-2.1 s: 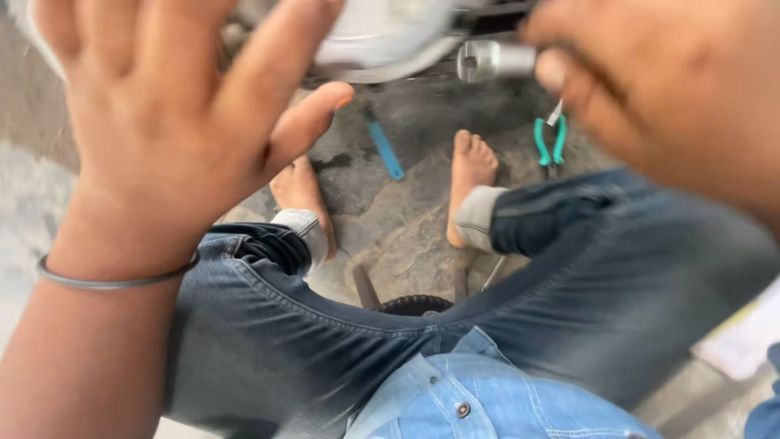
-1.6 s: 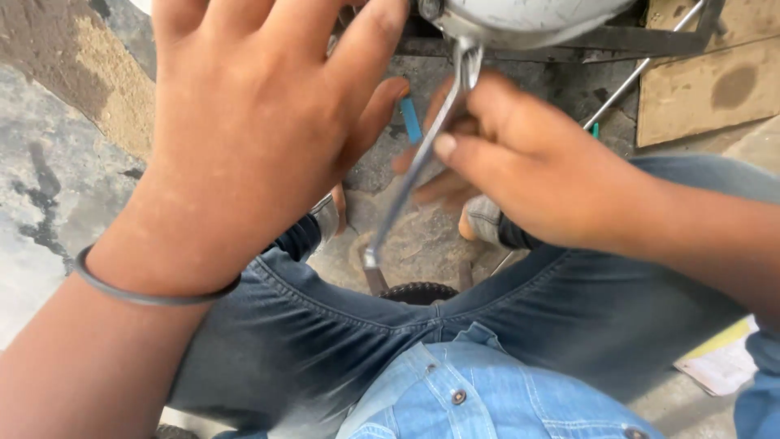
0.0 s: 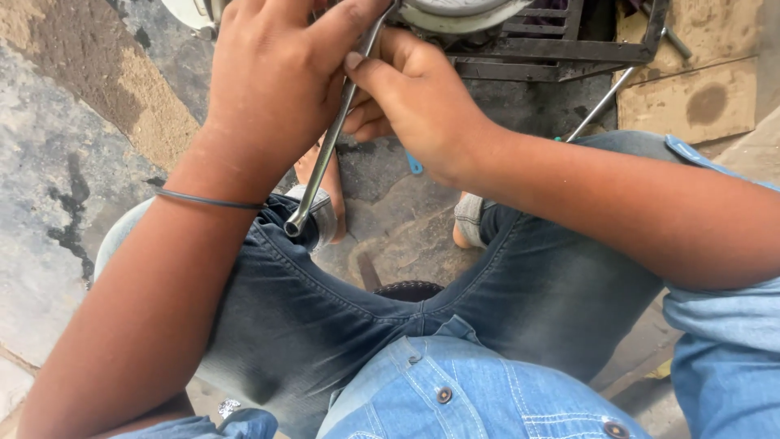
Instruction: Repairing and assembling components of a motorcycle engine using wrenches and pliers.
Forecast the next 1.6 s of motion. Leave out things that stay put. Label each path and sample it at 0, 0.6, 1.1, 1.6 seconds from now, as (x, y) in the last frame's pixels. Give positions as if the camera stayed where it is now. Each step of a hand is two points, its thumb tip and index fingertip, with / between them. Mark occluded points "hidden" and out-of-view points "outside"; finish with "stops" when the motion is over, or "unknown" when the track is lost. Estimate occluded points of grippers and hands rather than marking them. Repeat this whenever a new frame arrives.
silver double-ended ring wrench: (338, 122) (369, 129) (352, 164) (361, 220)
left hand: (331, 47)/outside (299, 58)/(344, 28) unknown
right hand: (351, 57)/(340, 69) (370, 157)/(341, 152) (343, 226)/(335, 197) (368, 289)/(351, 241)

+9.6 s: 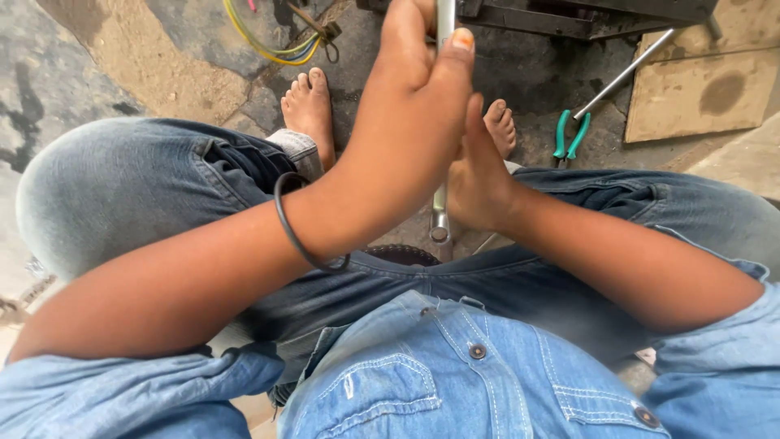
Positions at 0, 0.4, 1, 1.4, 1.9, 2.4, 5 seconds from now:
silver double-ended ring wrench: (444, 85) (440, 67) outside outside hidden hidden (585, 61)
left hand: (455, 37)/(450, 26) (456, 51)/(460, 59) outside/(403, 42) outside/(398, 30) unknown
right hand: (478, 101)/(406, 104) (476, 44)/(413, 73) outside/(400, 8) outside/(406, 3) unknown

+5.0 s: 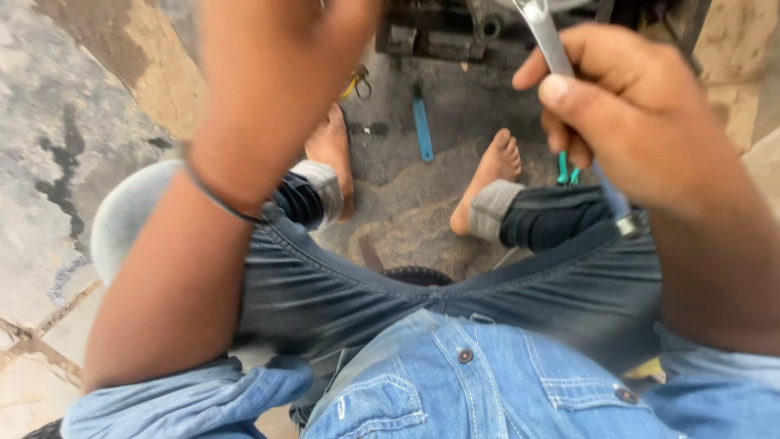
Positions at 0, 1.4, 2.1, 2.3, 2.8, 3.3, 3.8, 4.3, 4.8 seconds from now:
silver double-ended ring wrench: (573, 104) (502, 93) (498, 103) (487, 116) (459, 146) (453, 148) (451, 153) (443, 160) (437, 157)
left hand: outside/(354, 15) (435, 5)/(415, 7) (439, 6)/outside outside outside outside outside outside outside
right hand: (544, 75)/(522, 76) (523, 35)/(500, 27) (519, 49)/(500, 40) (507, 60)/(487, 50) (473, 85)/(451, 89) (465, 89)/(444, 92) (461, 94)/(439, 99) (452, 101)/(433, 109) (446, 98)/(428, 105)

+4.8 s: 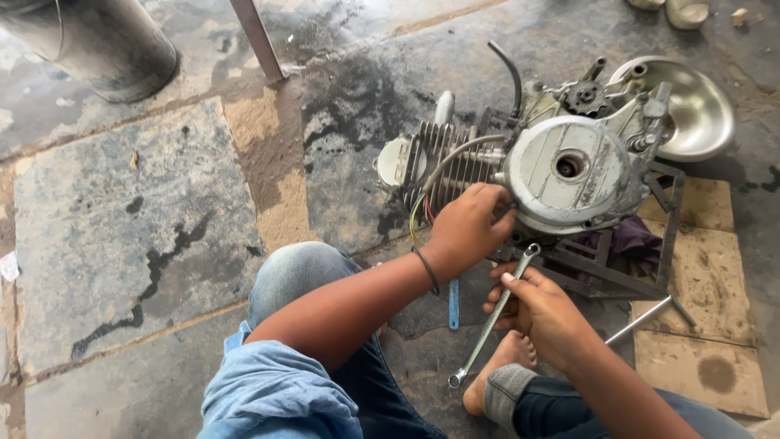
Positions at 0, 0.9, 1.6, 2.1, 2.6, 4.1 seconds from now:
silver double-ended ring wrench: (495, 315) (484, 326) (481, 350) (469, 343) (468, 343) (484, 276)
left hand: (513, 212)/(505, 200) (506, 217)/(501, 203) (502, 213)/(494, 204) (501, 218)/(493, 202) (500, 211)/(489, 203) (503, 204)/(492, 191)
right hand: (508, 276)/(494, 277) (499, 289)/(485, 292) (486, 310)/(472, 312) (479, 306)/(466, 308) (475, 309)/(462, 311) (488, 273)/(481, 267)

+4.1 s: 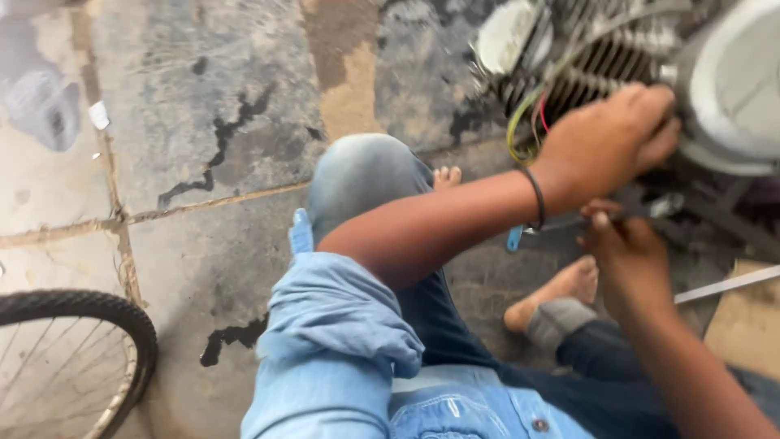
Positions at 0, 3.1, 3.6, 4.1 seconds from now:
silver double-ended ring wrench: (591, 217) (632, 205) (705, 236) (779, 270)
right hand: (598, 215)/(590, 206) (672, 180)/(645, 182) (692, 255)/(688, 261) outside/(773, 262)

